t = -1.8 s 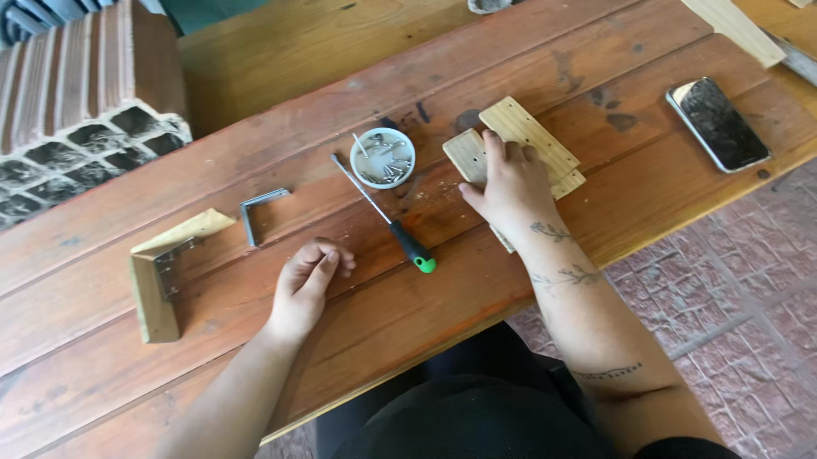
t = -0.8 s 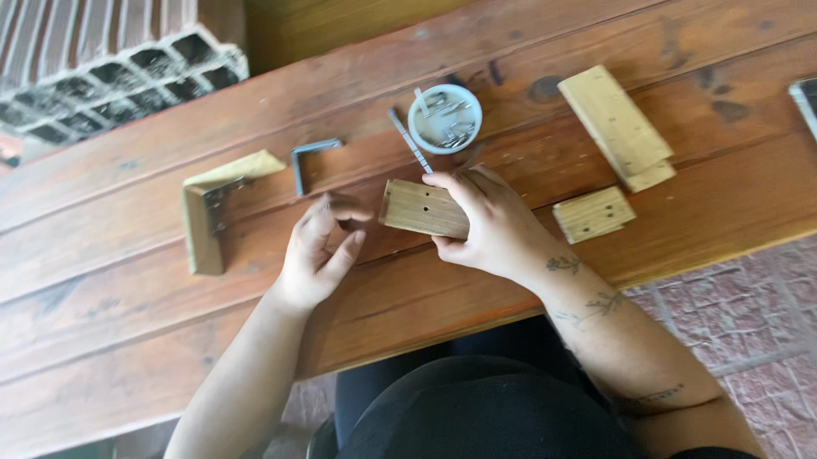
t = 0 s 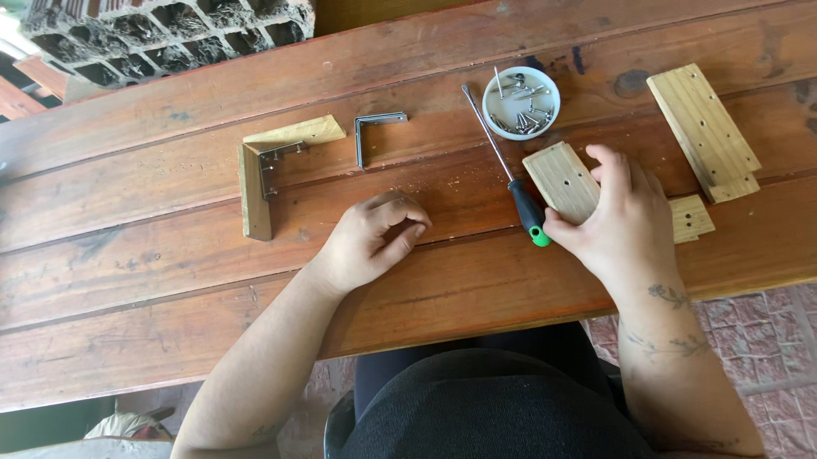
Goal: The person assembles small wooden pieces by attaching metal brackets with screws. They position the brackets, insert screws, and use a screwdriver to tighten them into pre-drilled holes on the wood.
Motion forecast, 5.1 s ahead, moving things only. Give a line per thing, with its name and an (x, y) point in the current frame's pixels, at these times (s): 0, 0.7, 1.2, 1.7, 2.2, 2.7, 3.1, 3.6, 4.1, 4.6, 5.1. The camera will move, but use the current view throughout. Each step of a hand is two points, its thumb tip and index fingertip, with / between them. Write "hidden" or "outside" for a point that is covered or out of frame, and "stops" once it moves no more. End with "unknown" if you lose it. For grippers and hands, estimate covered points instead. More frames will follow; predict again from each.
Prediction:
small drilled wooden block: (563, 184) (594, 158) (440, 230) (421, 232) (421, 230) (419, 230) stops
wooden block with many holes: (559, 187) (592, 163) (580, 162) stops
metal L-bracket: (360, 121) (360, 121) (360, 121) (360, 121) (360, 121) (360, 121) (360, 121) (363, 121) (380, 119) stops
metal L-bracket: (359, 119) (359, 119) (359, 119) (359, 119) (359, 119) (359, 119) (359, 119) (360, 120) (378, 118) stops
left hand: (417, 223)/(423, 229) (423, 231)/(427, 236) (417, 258)/(395, 203) (404, 267)/(400, 206) (405, 267)/(403, 205) (404, 268)/(404, 206) (404, 268)/(401, 205) (404, 262)/(397, 207) stops
right hand: (556, 210)/(591, 150) (573, 184)/(625, 132) (450, 258)/(446, 189) (431, 259)/(413, 200) (439, 256)/(428, 196) (435, 250)/(423, 197) (417, 161)/(412, 147) (404, 128)/(406, 117) (427, 110)/(420, 115) (443, 116)/(437, 120) (436, 122)/(437, 123)

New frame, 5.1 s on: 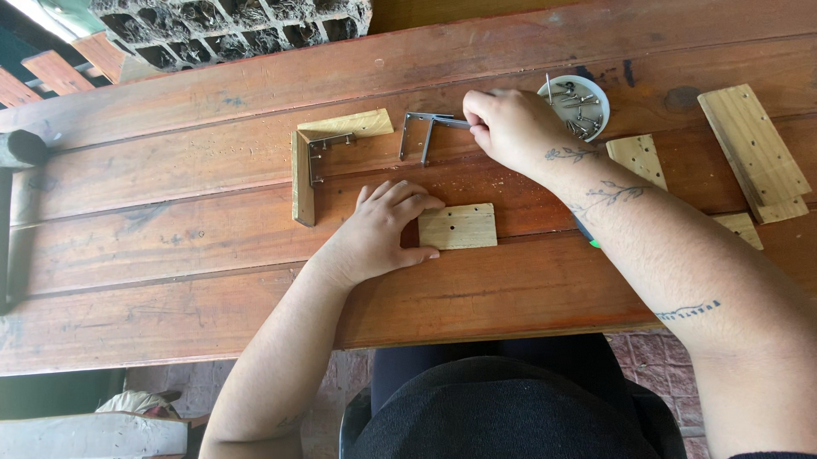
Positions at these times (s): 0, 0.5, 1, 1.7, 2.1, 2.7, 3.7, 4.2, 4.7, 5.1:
metal L-bracket: (433, 120) (434, 122) (449, 131) (485, 193) (479, 197) (480, 200) (480, 208) (483, 206) stops
left hand: (439, 255)/(444, 206) (431, 256)/(434, 204) (432, 260)/(434, 203) (441, 259)/(444, 202) (445, 258)/(445, 201) (455, 223)/(451, 200) (447, 218)/(448, 203) stops
right hand: (484, 125)/(486, 126) (472, 128)/(469, 127) (485, 136)/(488, 141) (504, 158)/(504, 157) (497, 169)/(496, 164) (500, 208)/(483, 180) (498, 217)/(495, 201) (495, 230)/(493, 201) (495, 244)/(497, 202) (505, 223)/(498, 204)

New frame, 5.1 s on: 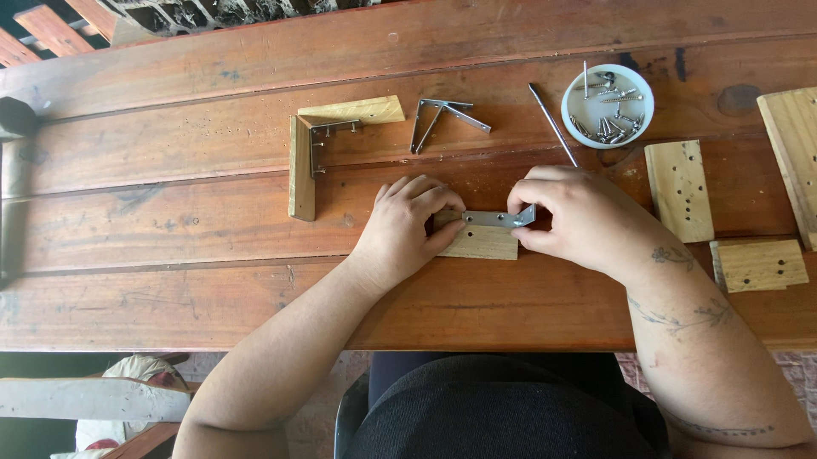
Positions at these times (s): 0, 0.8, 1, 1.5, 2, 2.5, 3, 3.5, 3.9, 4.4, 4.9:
right hand: (521, 232)/(515, 210) (518, 226)/(513, 207) (519, 225)/(511, 208) (518, 224)/(511, 208) (585, 181)/(576, 154) (621, 112)/(618, 107) (612, 124)/(601, 121) (613, 126)/(598, 121) (605, 118)/(595, 117) (606, 117)/(594, 116) (598, 117)/(594, 120)

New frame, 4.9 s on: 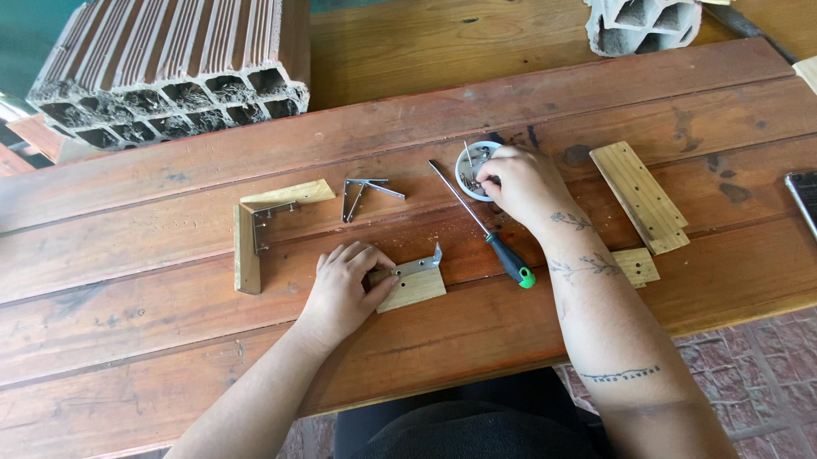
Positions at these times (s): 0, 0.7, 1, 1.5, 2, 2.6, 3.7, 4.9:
metal L-bracket: (421, 264) (423, 265) (412, 268) hidden hidden hidden (404, 270) (421, 266)
green and black screwdriver: (488, 233) (488, 233) (488, 233) (488, 233) (488, 233) (488, 233) (488, 233) (465, 206)
small metal screw: (483, 184) (427, 217) (405, 253) (395, 273) stops
right hand: (486, 181)/(483, 184) (434, 222)/(426, 211) (405, 254)/(400, 251) (405, 264)/(401, 270) (406, 269)/(403, 276) (406, 271)/(405, 278) (403, 267)/(400, 252) (478, 225)/(483, 212)

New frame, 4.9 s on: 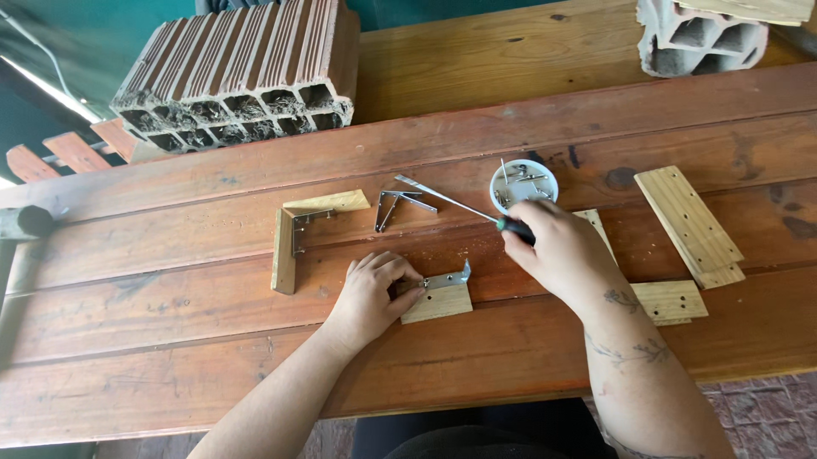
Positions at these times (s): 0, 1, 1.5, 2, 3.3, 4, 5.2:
green and black screwdriver: (497, 222) (424, 223) (418, 230) (412, 235) (405, 239) (409, 233) (397, 242)
right hand: (509, 241)/(515, 228) (433, 190)/(441, 152) (422, 195)/(430, 163) (408, 207)/(422, 171) (406, 237)/(373, 207) (396, 223)/(378, 190) (387, 245)/(360, 203)

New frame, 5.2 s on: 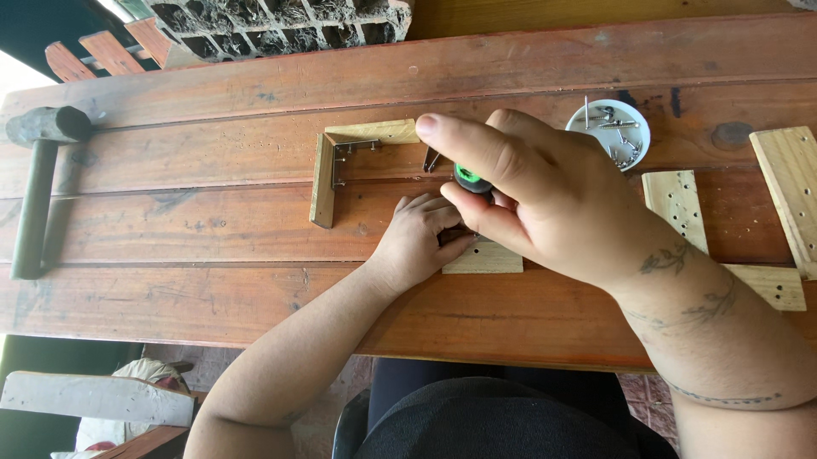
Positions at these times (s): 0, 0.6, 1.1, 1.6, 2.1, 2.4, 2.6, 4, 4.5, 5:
green and black screwdriver: (472, 182) (504, 160) (481, 177) (495, 162) (496, 168) (485, 197) (480, 201) (482, 196) (483, 189) (481, 198)
right hand: (452, 185)/(432, 127) (469, 149)/(484, 110) (478, 192)/(440, 135) (482, 174)/(475, 109) (456, 182)/(472, 115) (455, 179)/(457, 152) (448, 188)/(453, 151) (468, 215)/(442, 155) (473, 184)/(446, 137) (456, 188)/(457, 137)

